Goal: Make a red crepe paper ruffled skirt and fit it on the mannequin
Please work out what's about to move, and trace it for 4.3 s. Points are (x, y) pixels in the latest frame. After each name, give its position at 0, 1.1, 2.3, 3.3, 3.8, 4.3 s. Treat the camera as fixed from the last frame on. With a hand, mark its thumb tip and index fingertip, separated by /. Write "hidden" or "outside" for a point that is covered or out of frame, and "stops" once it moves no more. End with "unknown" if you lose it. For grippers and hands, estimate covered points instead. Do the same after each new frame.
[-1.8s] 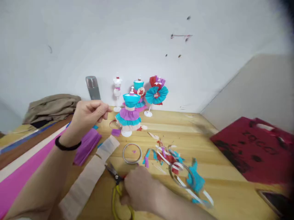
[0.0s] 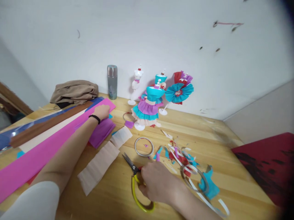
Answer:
folded purple crepe paper: (102, 133) (102, 133) (102, 133) (91, 125) (98, 118) (115, 120)
small pale pink crepe paper piece: (122, 136) (128, 140) (128, 147) stops
left hand: (109, 115)/(107, 115) (128, 130)/(126, 129) (114, 119)/(116, 118) (93, 111)/(93, 111) (98, 105)/(95, 106) (118, 94)/(114, 97)
right hand: (143, 185)/(146, 184) (136, 171)/(149, 176) (132, 159)/(128, 145) (129, 185)/(124, 186) (129, 179)/(124, 182) (132, 136)/(126, 131)

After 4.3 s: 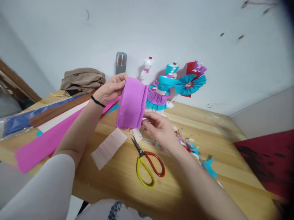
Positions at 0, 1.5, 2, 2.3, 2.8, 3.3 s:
red crepe paper sheet: hidden (131, 128) (132, 130) (122, 126) (137, 122) (132, 128)
folded purple crepe paper: (132, 104) (124, 119) (121, 123) (114, 118) (134, 120) (127, 121)
left hand: (130, 82)/(126, 85) (146, 107)/(148, 106) (148, 111)/(147, 109) (141, 104)/(142, 104) (149, 98)/(148, 101) (144, 110)/(146, 103)
right hand: (143, 122)/(137, 118) (142, 123)/(137, 119) (141, 124)/(141, 113) (141, 124)/(141, 113) (145, 119)/(147, 111) (138, 123)/(142, 125)

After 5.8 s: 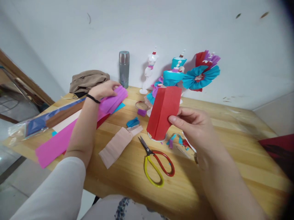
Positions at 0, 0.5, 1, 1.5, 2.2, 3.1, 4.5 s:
red crepe paper sheet: (164, 113) (163, 112) (162, 109) (170, 109) (172, 107) (173, 109) (175, 112)
left hand: (117, 96)/(122, 88) (123, 91)/(122, 87) (166, 101)/(166, 105) (167, 101)/(166, 104) (167, 97)/(165, 99) (165, 102)/(166, 99) (151, 103)/(157, 100)
right hand: (165, 117)/(166, 116) (164, 116)/(165, 115) (170, 110)/(168, 112) (173, 106)/(171, 99) (180, 102)/(178, 99) (181, 102)/(181, 98) (190, 108)/(193, 105)

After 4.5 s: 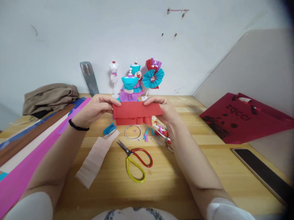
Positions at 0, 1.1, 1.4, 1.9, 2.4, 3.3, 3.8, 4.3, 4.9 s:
red crepe paper sheet: (136, 112) (131, 125) (131, 125) (131, 121) (129, 118) (129, 116) (125, 116) (133, 121) (134, 120)
left hand: (115, 109)/(120, 105) (129, 116)/(132, 109) (129, 110)/(128, 113) (124, 105)/(121, 112) (120, 102)/(117, 108) (120, 102)/(116, 109) (125, 104)/(119, 111) (127, 105)/(125, 111) (125, 112)/(124, 115)
right hand: (145, 106)/(146, 104) (127, 116)/(129, 117) (128, 115)/(132, 116) (132, 115)/(134, 116) (137, 114)/(138, 114) (140, 108)/(141, 109) (127, 124)/(122, 100) unknown

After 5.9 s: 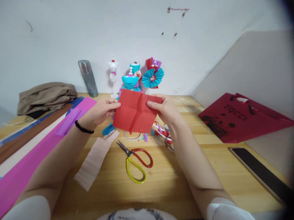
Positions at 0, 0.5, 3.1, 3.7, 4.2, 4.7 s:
red crepe paper sheet: (136, 112) (136, 114) (136, 110) (140, 107) (134, 104) (132, 101)
left hand: (124, 106)/(119, 109) (127, 108)/(121, 112) (127, 101)/(130, 107) (129, 102)/(137, 106) (124, 100)/(124, 102) (111, 93)/(111, 92)
right hand: (145, 103)/(147, 100) (142, 104)/(143, 102) (136, 107)/(136, 103) (145, 105)/(142, 100) (144, 104)/(144, 99) (152, 97)/(153, 96)

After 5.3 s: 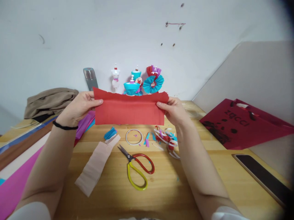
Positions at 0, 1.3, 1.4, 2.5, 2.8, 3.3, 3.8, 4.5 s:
red crepe paper sheet: (130, 108) (126, 113) (126, 113) (127, 130) (129, 130) (128, 130) (130, 133) (129, 133)
left hand: (108, 103)/(107, 98) (108, 107)/(102, 103) (108, 108)/(105, 100) (108, 118)/(103, 119) (107, 124)/(113, 119) (107, 125)/(109, 123) (122, 125)/(119, 126) (120, 127)/(116, 128)
right hand: (155, 104)/(155, 101) (152, 112)/(149, 105) (152, 112)/(148, 106) (153, 131)/(148, 128) (154, 133)/(146, 129) (155, 130)/(149, 127) stops

